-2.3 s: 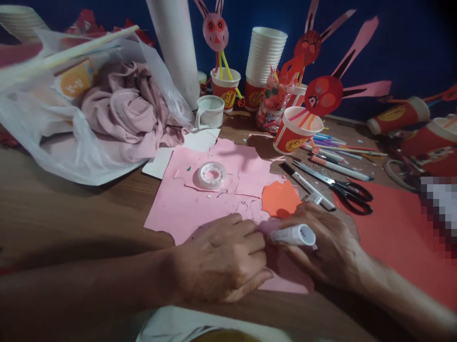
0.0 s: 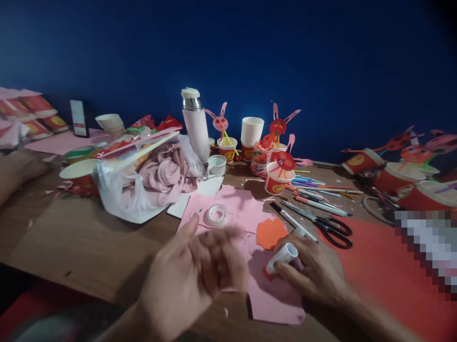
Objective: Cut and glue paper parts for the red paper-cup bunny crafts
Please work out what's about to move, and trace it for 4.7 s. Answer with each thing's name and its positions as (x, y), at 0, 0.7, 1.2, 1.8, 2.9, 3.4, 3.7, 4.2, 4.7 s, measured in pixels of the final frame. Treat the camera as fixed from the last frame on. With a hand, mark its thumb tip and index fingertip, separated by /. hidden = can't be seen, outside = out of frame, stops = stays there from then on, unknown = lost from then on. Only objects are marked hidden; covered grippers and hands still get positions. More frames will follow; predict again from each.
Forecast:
white glue stick: (281, 258) (285, 254) (286, 255) (293, 249) (296, 237) (279, 219) (254, 211) (242, 209) (244, 212)
small red paper cutout: (268, 274) (268, 274) (268, 274) (268, 274) hidden (247, 215) (232, 194) (234, 194) (240, 198)
orange paper scrap: (271, 233) (271, 233) (271, 233) (271, 233) (271, 233) (288, 250) stops
left hand: (208, 238)/(238, 236) (227, 191)/(243, 192) (251, 203)/(252, 198) (261, 242)/(266, 238) (262, 252)/(270, 257) (241, 217)/(240, 216) (230, 199)/(228, 196) (232, 196)/(230, 196) (237, 200)/(232, 203)
right hand: (279, 261)/(275, 267) (280, 255)/(276, 261) (282, 255)/(277, 262) (287, 250)/(282, 253) (296, 232)/(291, 234) (276, 223)/(274, 215) (257, 215)/(255, 210) (247, 213)/(249, 213) (259, 206)/(255, 212)

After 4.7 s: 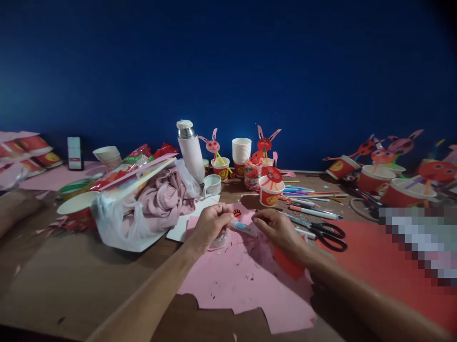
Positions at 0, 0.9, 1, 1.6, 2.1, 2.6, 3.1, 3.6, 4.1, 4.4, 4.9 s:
small red paper cutout: (237, 213) (247, 191) (250, 192) (258, 203) (250, 184) (250, 185) (251, 188) (254, 188) (256, 188) stops
left hand: (234, 216)/(231, 219) (246, 193)/(244, 193) (248, 195)/(247, 195) (255, 202)/(255, 201) (248, 186)/(247, 186) (248, 185)/(246, 184) (250, 188)/(248, 186) (251, 190)/(250, 188) (251, 191)/(252, 188) (251, 192)/(255, 190) (253, 193)/(256, 191)
right hand: (256, 219)/(253, 226) (259, 214)/(258, 220) (260, 207)/(258, 212) (261, 204)/(263, 210) (255, 214)/(252, 212) (253, 224)/(247, 220) (254, 223)/(247, 221) (253, 221)/(248, 225) (254, 222)/(249, 226) (254, 222)/(249, 226) (257, 211)/(254, 202)

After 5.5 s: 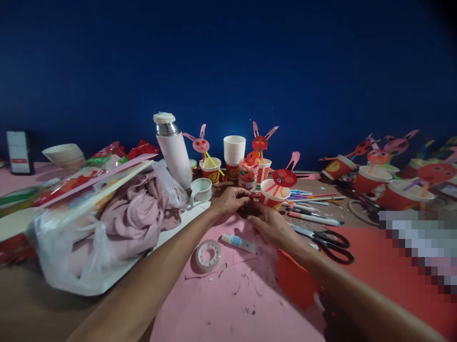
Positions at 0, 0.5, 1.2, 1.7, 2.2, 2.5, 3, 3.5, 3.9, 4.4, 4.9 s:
right hand: (250, 217)/(243, 208) (247, 216)/(242, 206) (247, 216)/(240, 207) (247, 216)/(242, 205) (247, 213)/(242, 205) (246, 216)/(241, 208) (247, 214)/(242, 206) (248, 216)/(242, 207) (247, 216)/(243, 206) (249, 216)/(245, 204) (250, 218)/(250, 198)

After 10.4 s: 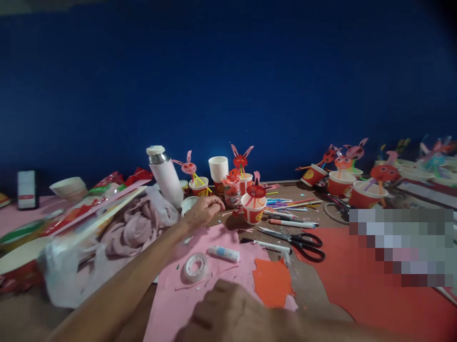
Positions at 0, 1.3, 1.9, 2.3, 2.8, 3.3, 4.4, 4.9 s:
white glue stick: (224, 254) (208, 233) (207, 239) (211, 242) (205, 239) (202, 238) (198, 235) (203, 227)
white pen with black tip: (268, 246) (268, 246) (268, 246) (268, 246) (259, 235) (284, 215) (288, 214) (288, 214)
left hand: (219, 207)/(223, 211) (197, 237)/(209, 229) (201, 238)/(201, 228) (203, 244)/(207, 237) (197, 238)/(197, 221) (194, 229)/(195, 223) (191, 229)/(191, 219) (197, 219)/(198, 207)
right hand: outside/(195, 335) (270, 242)/(267, 250) (271, 238)/(268, 238) (268, 237)/(265, 235) (269, 241)/(265, 243) (294, 223)/(289, 223) (287, 239)/(283, 241) (281, 227)/(273, 221)

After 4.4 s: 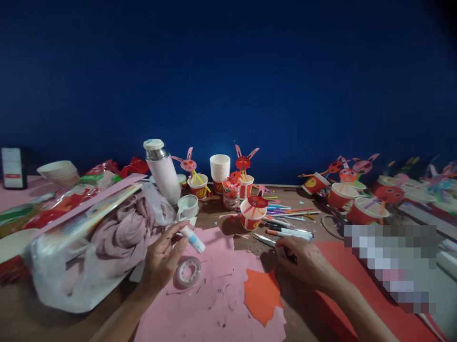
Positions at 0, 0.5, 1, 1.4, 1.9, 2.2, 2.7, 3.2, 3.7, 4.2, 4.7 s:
white glue stick: (193, 239) (197, 231) (229, 257) (239, 262) (245, 273) (245, 270) (241, 269) (241, 271) stops
small translucent glue cap: hidden hidden hidden (275, 256) (253, 296) (251, 291) stops
left hand: (187, 237)/(187, 225) (194, 228)/(195, 212) (228, 255)/(229, 225) (239, 258)/(243, 242) (247, 269)/(241, 238) (251, 269)/(250, 267) (246, 265)/(241, 264) (248, 269)/(241, 268) (246, 266)/(239, 267) stops
right hand: (283, 254)/(278, 254) (278, 241)/(271, 233) (269, 252)/(264, 243) (272, 259)/(271, 259) (259, 289)/(249, 316) (246, 298)/(247, 301) (250, 290)/(249, 300) (250, 292)/(243, 312) (254, 287)/(250, 310) (254, 282)/(244, 303) (253, 281)/(246, 301)

